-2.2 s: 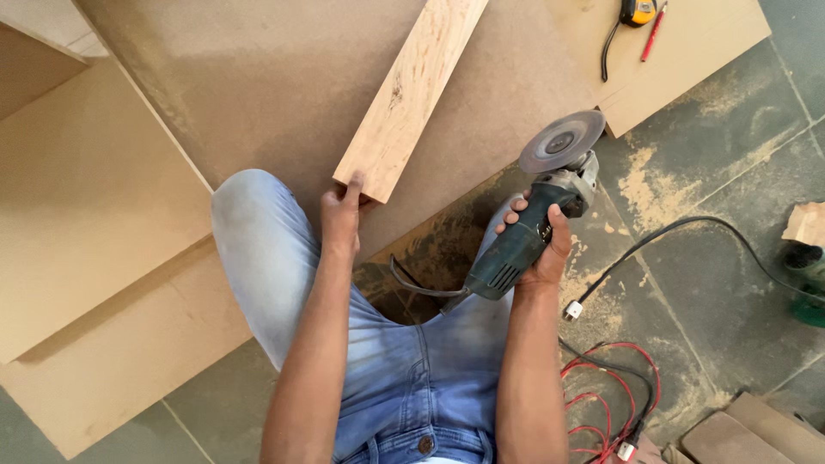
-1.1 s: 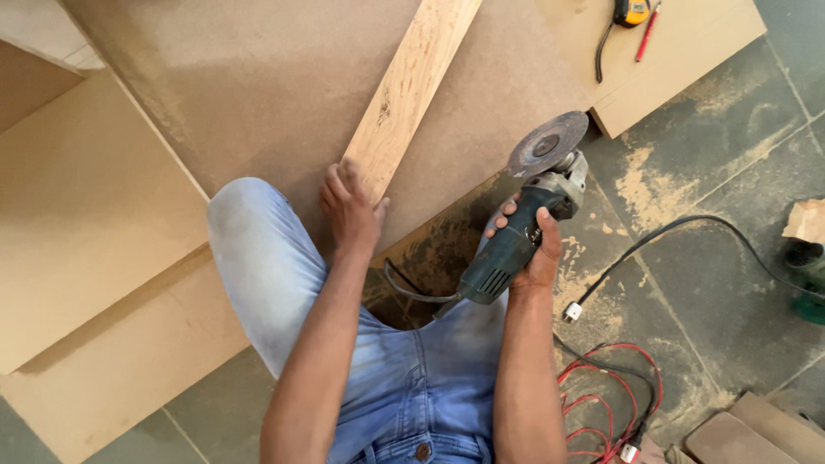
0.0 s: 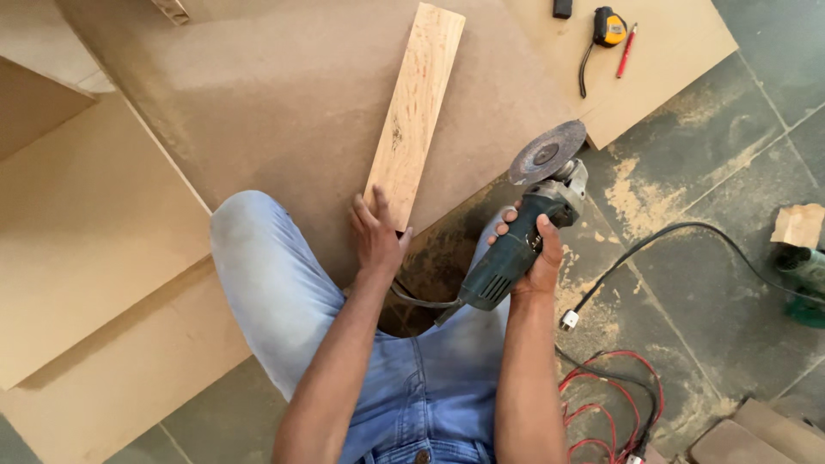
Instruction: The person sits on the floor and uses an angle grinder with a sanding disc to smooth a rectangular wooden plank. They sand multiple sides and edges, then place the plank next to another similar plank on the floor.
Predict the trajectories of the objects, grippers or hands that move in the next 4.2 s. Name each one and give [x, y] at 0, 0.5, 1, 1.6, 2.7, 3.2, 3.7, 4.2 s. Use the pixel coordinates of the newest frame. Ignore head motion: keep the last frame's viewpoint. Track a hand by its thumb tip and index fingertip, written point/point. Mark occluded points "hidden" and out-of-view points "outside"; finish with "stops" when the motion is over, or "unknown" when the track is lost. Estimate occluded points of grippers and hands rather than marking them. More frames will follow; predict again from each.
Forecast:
light wooden plank: [414, 119] [402, 102] [393, 106] [412, 113] [382, 92] [382, 91] [384, 108] [379, 101]
angle grinder with blue sanding disc: [527, 226] [531, 222] [519, 220] [522, 224] [538, 280] [543, 265] [497, 279] [470, 254]
left hand: [413, 229]/[373, 184] [387, 211]/[372, 206] [371, 204]/[362, 196] [399, 224]/[342, 189] [356, 162]/[394, 188] [379, 164]/[383, 164] [394, 152]/[410, 144] [398, 155]/[412, 148]
right hand: [544, 219]/[521, 204] [550, 215]/[526, 201] [536, 213]/[513, 198] [539, 218]/[516, 205] [561, 292]/[543, 252] [560, 280]/[547, 241] [513, 283]/[496, 266] [448, 273]/[484, 257]

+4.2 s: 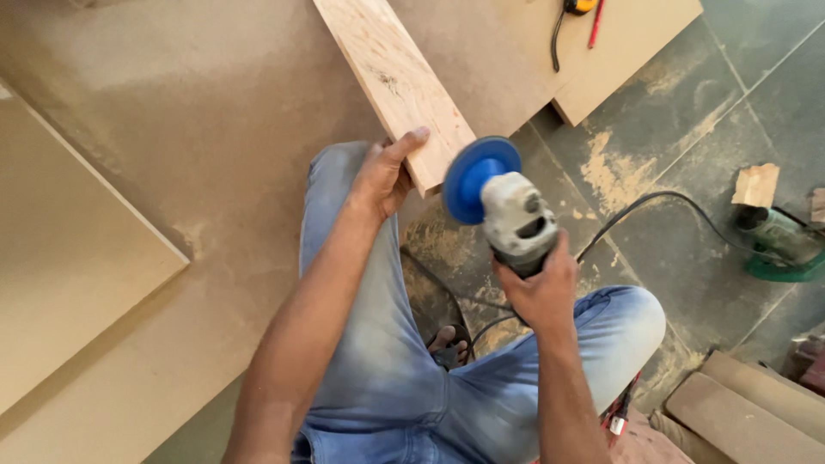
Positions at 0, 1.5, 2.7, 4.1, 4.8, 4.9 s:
angle grinder with blue sanding disc: [518, 232] [546, 216] [526, 213] [569, 202] [569, 204] [545, 206]
right hand: [497, 257]/[534, 233] [528, 243]/[569, 213] [519, 248]/[547, 215] [551, 231]/[589, 192] [553, 233]/[591, 191] [535, 244]/[577, 199]

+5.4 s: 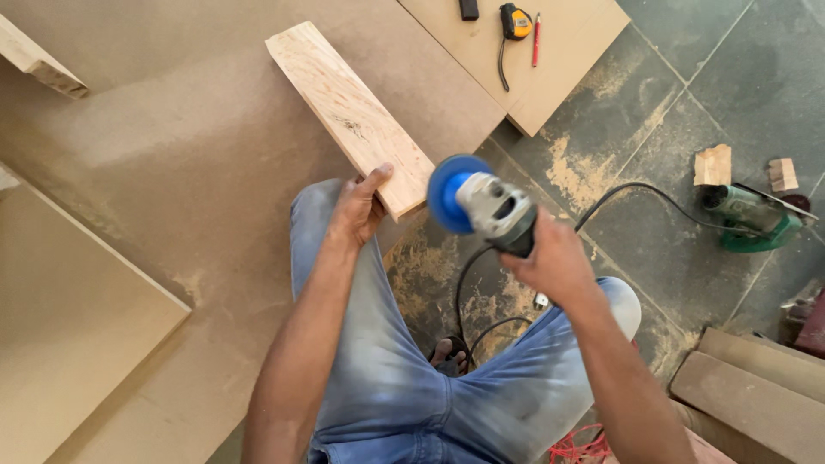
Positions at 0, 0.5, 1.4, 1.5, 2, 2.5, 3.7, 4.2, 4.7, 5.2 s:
light wooden plank: [352, 116] [349, 112] [298, 114] [300, 117] [311, 120] [309, 122] [301, 125] [308, 128] stops
angle grinder with blue sanding disc: [500, 219] [552, 206] [553, 204] [544, 207] [459, 224] [459, 224] [455, 223] [505, 187] [501, 195] [488, 204]
left hand: [388, 167]/[389, 163] [376, 168]/[373, 153] [288, 159]/[324, 116] [305, 158]/[337, 115] [347, 160]/[380, 132] [346, 162]/[372, 139] [343, 166]/[372, 143] stops
right hand: [502, 256]/[524, 218] [528, 228]/[556, 196] [528, 225]/[555, 192] [518, 232]/[549, 198] [466, 262]/[488, 216] [466, 263]/[489, 213] [465, 261]/[489, 203] [496, 219]/[522, 174] [496, 229]/[518, 180] [489, 241]/[504, 186]

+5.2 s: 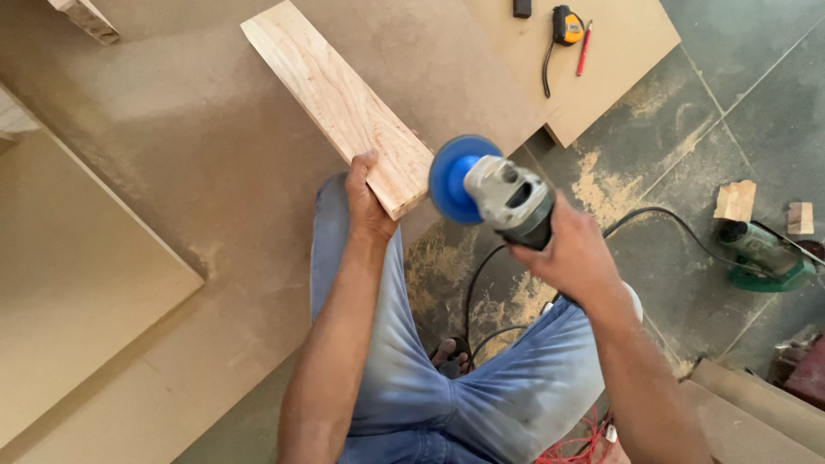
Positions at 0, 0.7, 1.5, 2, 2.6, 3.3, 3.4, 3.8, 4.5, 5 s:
light wooden plank: [339, 106] [339, 101] [336, 108] [338, 108] [341, 107] [371, 102] [376, 108] [389, 107] [396, 96] [387, 104]
angle grinder with blue sanding disc: [516, 209] [479, 223] [510, 211] [513, 201] [526, 192] [566, 247] [564, 247] [572, 242] [569, 255] [572, 236]
left hand: [373, 156]/[393, 128] [376, 152]/[403, 132] [372, 155]/[395, 130] [374, 155]/[393, 132] [376, 155]/[393, 132] [414, 139]/[406, 150] [429, 139]/[392, 151] [427, 158]/[379, 151] [462, 173]/[394, 150] [438, 165]/[376, 147]
right hand: [512, 246]/[535, 193] [489, 267]/[519, 214] [510, 249]/[532, 199] [512, 242]/[534, 197] [522, 232]/[544, 184] [560, 242]/[561, 234] [559, 242]/[560, 235] [567, 234]/[566, 229] [566, 247]/[562, 243] [574, 224]/[566, 220]

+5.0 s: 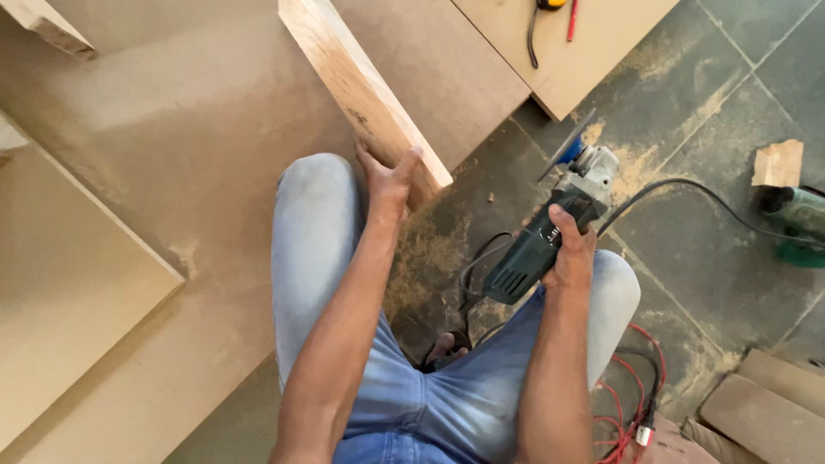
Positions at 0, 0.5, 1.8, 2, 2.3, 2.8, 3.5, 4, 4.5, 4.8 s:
light wooden plank: [362, 95] [370, 103] [349, 90] [350, 92] [342, 101] [383, 108] [297, 74] [300, 85] [302, 89] [307, 88]
angle grinder with blue sanding disc: [556, 223] [557, 224] [540, 205] [537, 204] [531, 207] [543, 213] [534, 208] [528, 202] [484, 198] [446, 215]
left hand: [416, 155]/[360, 140] [402, 154]/[377, 148] [334, 121]/[369, 116] [327, 124]/[360, 133] [379, 150]/[375, 154] [320, 159]/[321, 132] [390, 87]/[337, 115] [344, 133]/[351, 120] [336, 127]/[353, 116] [343, 127]/[359, 117]
right hand: [555, 210]/[551, 205] [559, 214]/[556, 209] [547, 194]/[535, 188] [543, 194]/[532, 187] [536, 196]/[526, 189] [551, 200]/[541, 193] [545, 194]/[530, 189] [539, 192]/[524, 184] [463, 231]/[496, 192] [442, 247]/[467, 209]

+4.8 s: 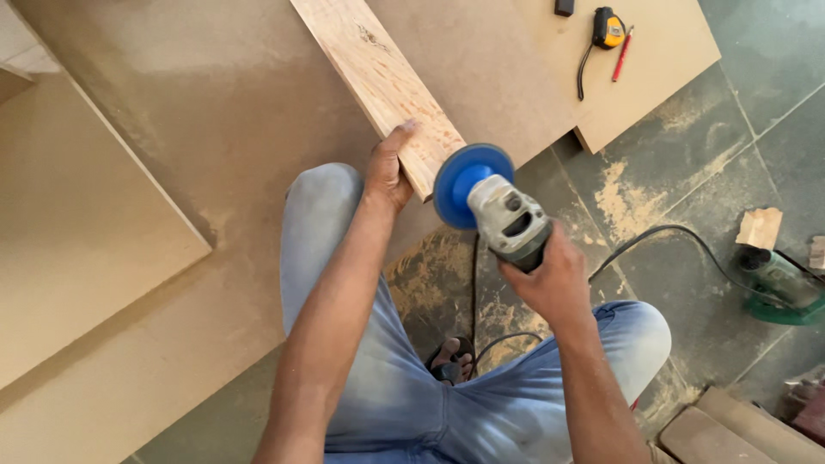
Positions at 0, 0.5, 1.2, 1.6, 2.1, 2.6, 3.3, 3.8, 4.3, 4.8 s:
angle grinder with blue sanding disc: [511, 227] [497, 226] [519, 218] [554, 212] [492, 227] [549, 204] [493, 223] [556, 206] [549, 205] [527, 212]
right hand: [502, 257]/[533, 223] [493, 260]/[524, 219] [512, 254]/[541, 212] [537, 237]/[567, 205] [493, 266]/[529, 217] [532, 234]/[565, 201] [497, 263]/[526, 222] [540, 236]/[571, 195] [538, 240]/[569, 195] [522, 252]/[548, 214]

